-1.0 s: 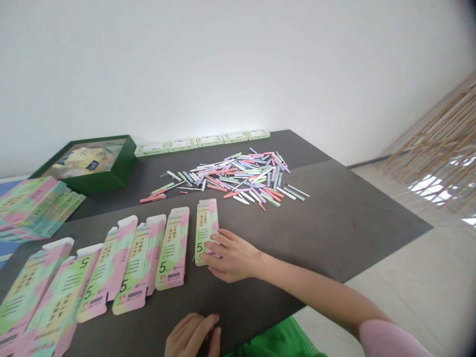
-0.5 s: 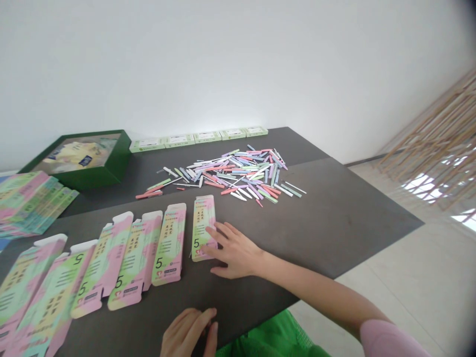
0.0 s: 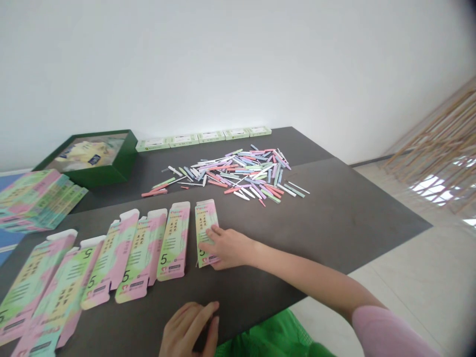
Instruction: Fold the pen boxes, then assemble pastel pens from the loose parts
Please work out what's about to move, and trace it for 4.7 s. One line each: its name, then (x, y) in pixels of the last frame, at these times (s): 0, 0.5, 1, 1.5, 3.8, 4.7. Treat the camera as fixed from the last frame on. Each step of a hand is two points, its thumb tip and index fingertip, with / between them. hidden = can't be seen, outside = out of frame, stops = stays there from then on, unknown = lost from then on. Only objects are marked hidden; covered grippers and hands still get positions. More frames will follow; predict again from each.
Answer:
pastel green and pink pen box: (207, 232) (212, 230) (219, 248) (210, 249) (173, 255) (167, 242)
right hand: (209, 265)/(200, 246) (235, 216)/(244, 228) (237, 237)/(234, 250) (225, 249)/(212, 238) (196, 225)/(204, 252) (191, 280)/(173, 239)

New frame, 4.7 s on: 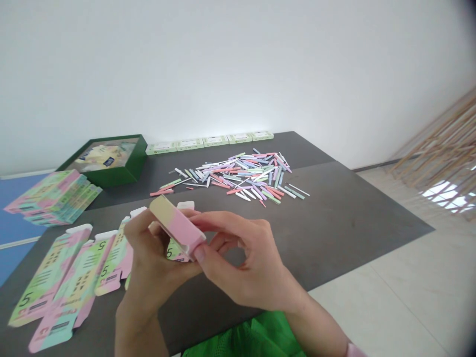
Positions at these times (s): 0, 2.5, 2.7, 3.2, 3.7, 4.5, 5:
pastel green and pink pen box: (176, 228) (179, 234) (195, 238) (211, 242) (222, 223) (211, 222) (207, 222)
left hand: (217, 247)/(173, 217) (191, 232)/(181, 198) (199, 241)/(188, 196) (208, 240)/(211, 202) (197, 267)/(199, 244) (190, 273)/(186, 252) (182, 302)/(182, 280)
right hand: (194, 259)/(181, 225) (191, 227)/(173, 220) (197, 220)/(192, 196) (207, 247)/(200, 222) (234, 229)/(235, 233) (206, 247)/(212, 228) (184, 281)/(171, 250)

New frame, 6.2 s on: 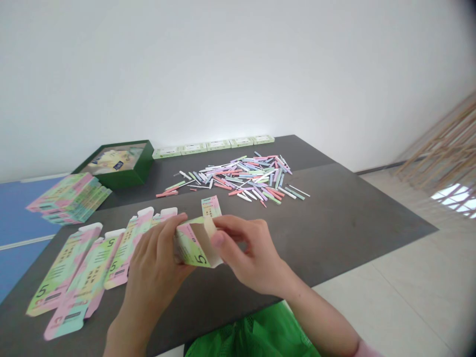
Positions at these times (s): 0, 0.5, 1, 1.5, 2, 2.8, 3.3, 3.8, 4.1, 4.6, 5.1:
pastel green and pink pen box: (196, 243) (197, 239) (187, 232) (200, 229) (197, 227) (194, 223) (194, 250) (198, 223) (194, 223) (192, 225) (194, 210)
pastel green and pink pen box: (165, 215) (165, 215) (165, 215) (165, 215) (165, 215) (165, 215) (165, 215) (165, 215) (165, 215) (165, 215) (153, 246)
left hand: (196, 244)/(182, 214) (192, 239)/(196, 210) (199, 238)/(189, 214) (201, 237)/(194, 200) (201, 236)/(187, 193) (196, 234)/(194, 196) (184, 248)/(203, 229) (177, 238)/(178, 213) (189, 248)/(193, 236) (190, 247)/(198, 235) outside/(90, 327)
right hand: (207, 240)/(203, 243) (200, 249)/(196, 230) (198, 266)/(194, 220) (214, 248)/(204, 222) (212, 219)/(200, 209) (197, 247)/(194, 212) (193, 252)/(191, 242) (208, 236)/(201, 244) (201, 246)/(197, 258) (211, 232)/(210, 229) (152, 286)/(146, 267)

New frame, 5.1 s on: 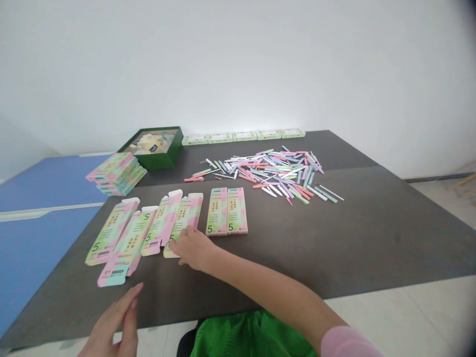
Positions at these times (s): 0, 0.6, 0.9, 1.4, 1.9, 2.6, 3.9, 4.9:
pastel green and pink pen box: (184, 223) (178, 218) (193, 208) (217, 226) (222, 232) (213, 227) (224, 219) (214, 228)
right hand: (178, 259)/(174, 241) (183, 236)/(179, 231) (206, 219)/(200, 217) (238, 226)/(231, 216) (244, 239)/(231, 242) (222, 271)/(232, 214) (241, 209)/(231, 197) (227, 221)/(217, 200)

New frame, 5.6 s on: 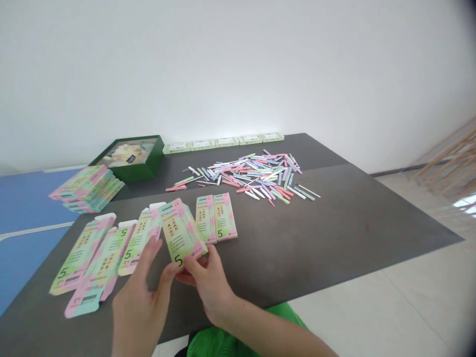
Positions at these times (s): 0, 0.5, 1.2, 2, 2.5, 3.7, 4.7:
pastel green and pink pen box: (182, 233) (173, 232) (188, 222) (169, 233) (171, 217) stops
pastel green and pink pen box: (141, 238) (141, 238) (141, 238) (141, 238) (145, 238) (197, 242) (190, 238)
left hand: (167, 262)/(153, 235) (180, 250)/(187, 237) (188, 234)/(185, 221) (145, 271)/(147, 251) (91, 342)/(95, 320) (197, 245)/(189, 210) (210, 246)/(190, 210)

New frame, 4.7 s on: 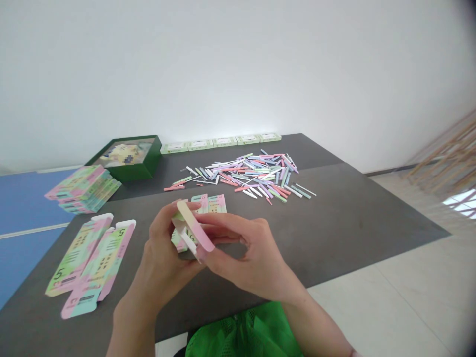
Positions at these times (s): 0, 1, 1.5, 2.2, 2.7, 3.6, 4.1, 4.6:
pastel green and pink pen box: (191, 231) (201, 221) (199, 218) (193, 216) (192, 231) (191, 234) (134, 232) (150, 232)
left hand: (209, 242)/(189, 207) (211, 227)/(200, 189) (206, 229)/(193, 186) (203, 225)/(185, 179) (207, 238)/(172, 186) (195, 242)/(208, 207) (140, 245)/(146, 242) (152, 226)/(142, 231)
right hand: (199, 257)/(185, 224) (212, 218)/(203, 206) (208, 230)/(202, 207) (197, 257)/(196, 216) (180, 241)/(186, 205) (190, 256)/(194, 240) (150, 281)/(163, 265) (201, 256)/(198, 280)

